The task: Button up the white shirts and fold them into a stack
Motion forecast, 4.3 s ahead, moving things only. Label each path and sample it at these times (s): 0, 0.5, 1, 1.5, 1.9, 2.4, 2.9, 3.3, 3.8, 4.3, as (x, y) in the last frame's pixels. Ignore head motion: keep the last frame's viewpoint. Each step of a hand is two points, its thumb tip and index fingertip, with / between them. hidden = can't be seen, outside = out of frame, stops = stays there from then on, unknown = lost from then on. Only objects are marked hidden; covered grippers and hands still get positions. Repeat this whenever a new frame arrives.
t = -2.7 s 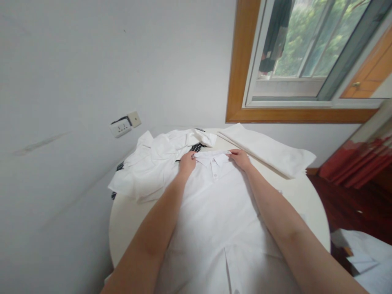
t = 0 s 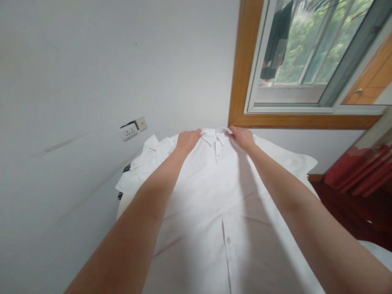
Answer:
white collared button-up shirt: (222, 212) (226, 234) (227, 237) (227, 238) (225, 237) (224, 237) stops
left hand: (203, 136)/(199, 135) (196, 178)/(195, 177) (199, 198)/(204, 199) (201, 185)/(200, 187) (208, 187)/(207, 176) (177, 166)/(170, 172) (177, 170)/(175, 175) (175, 169)/(173, 170) (177, 170)/(176, 166) (188, 169)/(191, 163)
right hand: (229, 134)/(231, 133) (240, 179)/(232, 173) (251, 195)/(238, 190) (247, 195)/(240, 196) (220, 184)/(218, 172) (219, 186)/(219, 174) unknown

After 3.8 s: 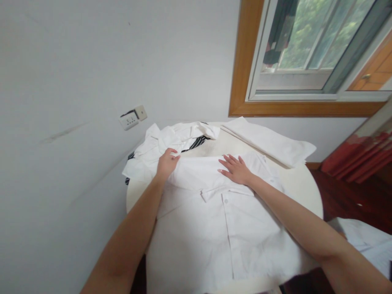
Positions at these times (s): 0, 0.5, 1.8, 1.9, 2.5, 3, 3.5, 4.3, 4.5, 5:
white collared button-up shirt: (224, 214) (223, 213) (225, 214) (225, 214) (225, 212) (222, 193) (222, 195) (222, 192) (221, 191) (224, 186)
left hand: (179, 157)/(178, 153) (190, 155)/(193, 149) (193, 167)/(190, 159) (193, 167)/(190, 159) (187, 162)/(182, 157) (191, 157)/(194, 148) (199, 186)/(204, 176) (208, 234)/(213, 226) (204, 226)/(211, 222) (172, 209)/(177, 206)

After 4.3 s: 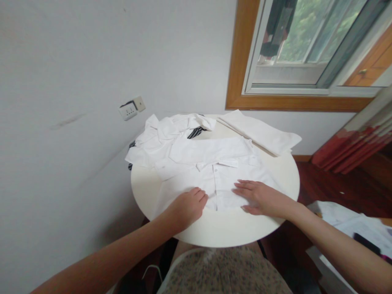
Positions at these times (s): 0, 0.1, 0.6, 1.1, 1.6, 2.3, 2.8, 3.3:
white collared button-up shirt: (214, 175) (214, 174) (216, 170) (217, 152) (215, 152) (210, 150) (214, 154) (214, 154)
left hand: (201, 207)/(206, 202) (198, 200)/(204, 198) (170, 187)/(175, 186) unknown
right hand: (244, 208)/(233, 191) (244, 200)/(232, 188) (272, 189)/(257, 178) (269, 141)/(268, 139) (254, 142)/(255, 142) (249, 135)/(253, 138) (217, 155)/(219, 152) (232, 152)/(233, 145)

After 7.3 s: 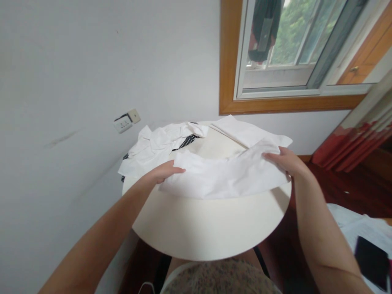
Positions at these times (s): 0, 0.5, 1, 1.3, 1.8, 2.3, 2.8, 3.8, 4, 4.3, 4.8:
white collared button-up shirt: (224, 176) (263, 125) (255, 132) (251, 135) stops
crumpled white shirt: (153, 146) (153, 146) (153, 146) (153, 146) (153, 146) (153, 146) (153, 146) (182, 177) (184, 189) (185, 193) (192, 197)
right hand: (264, 155)/(264, 154) (305, 110)/(306, 106) unknown

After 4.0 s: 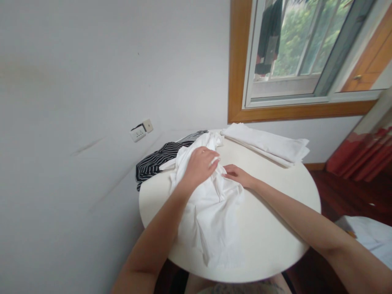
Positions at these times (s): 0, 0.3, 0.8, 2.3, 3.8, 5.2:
crumpled white shirt: (205, 196) (205, 200) (211, 205) (206, 205) (214, 212) (217, 200)
left hand: (218, 163)/(218, 159) (203, 160)/(197, 149) (208, 167)/(207, 168) (181, 156)/(181, 156) (208, 164)/(207, 161) (227, 179)/(227, 162)
right hand: (223, 176)/(220, 179) (227, 181)/(222, 183) (234, 163)/(231, 163) (253, 150)/(250, 144) unknown

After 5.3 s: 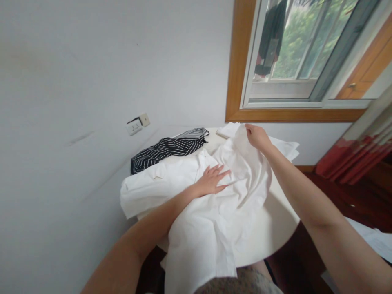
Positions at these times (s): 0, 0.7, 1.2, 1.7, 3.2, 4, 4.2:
crumpled white shirt: (209, 200) (213, 212) (216, 209) (218, 212) (216, 203) (211, 206) (210, 208)
left hand: (227, 186)/(229, 170) (207, 149)/(206, 153) (218, 161)/(214, 162) (220, 165)/(209, 154) (205, 154)/(198, 151) (196, 142)/(193, 140) (203, 139)/(201, 136)
right hand: (248, 130)/(243, 126) (225, 179)/(217, 173) (234, 155)/(231, 156) (238, 163)/(237, 164) (250, 153)/(248, 145) (222, 178)/(212, 171) (215, 185)/(207, 178)

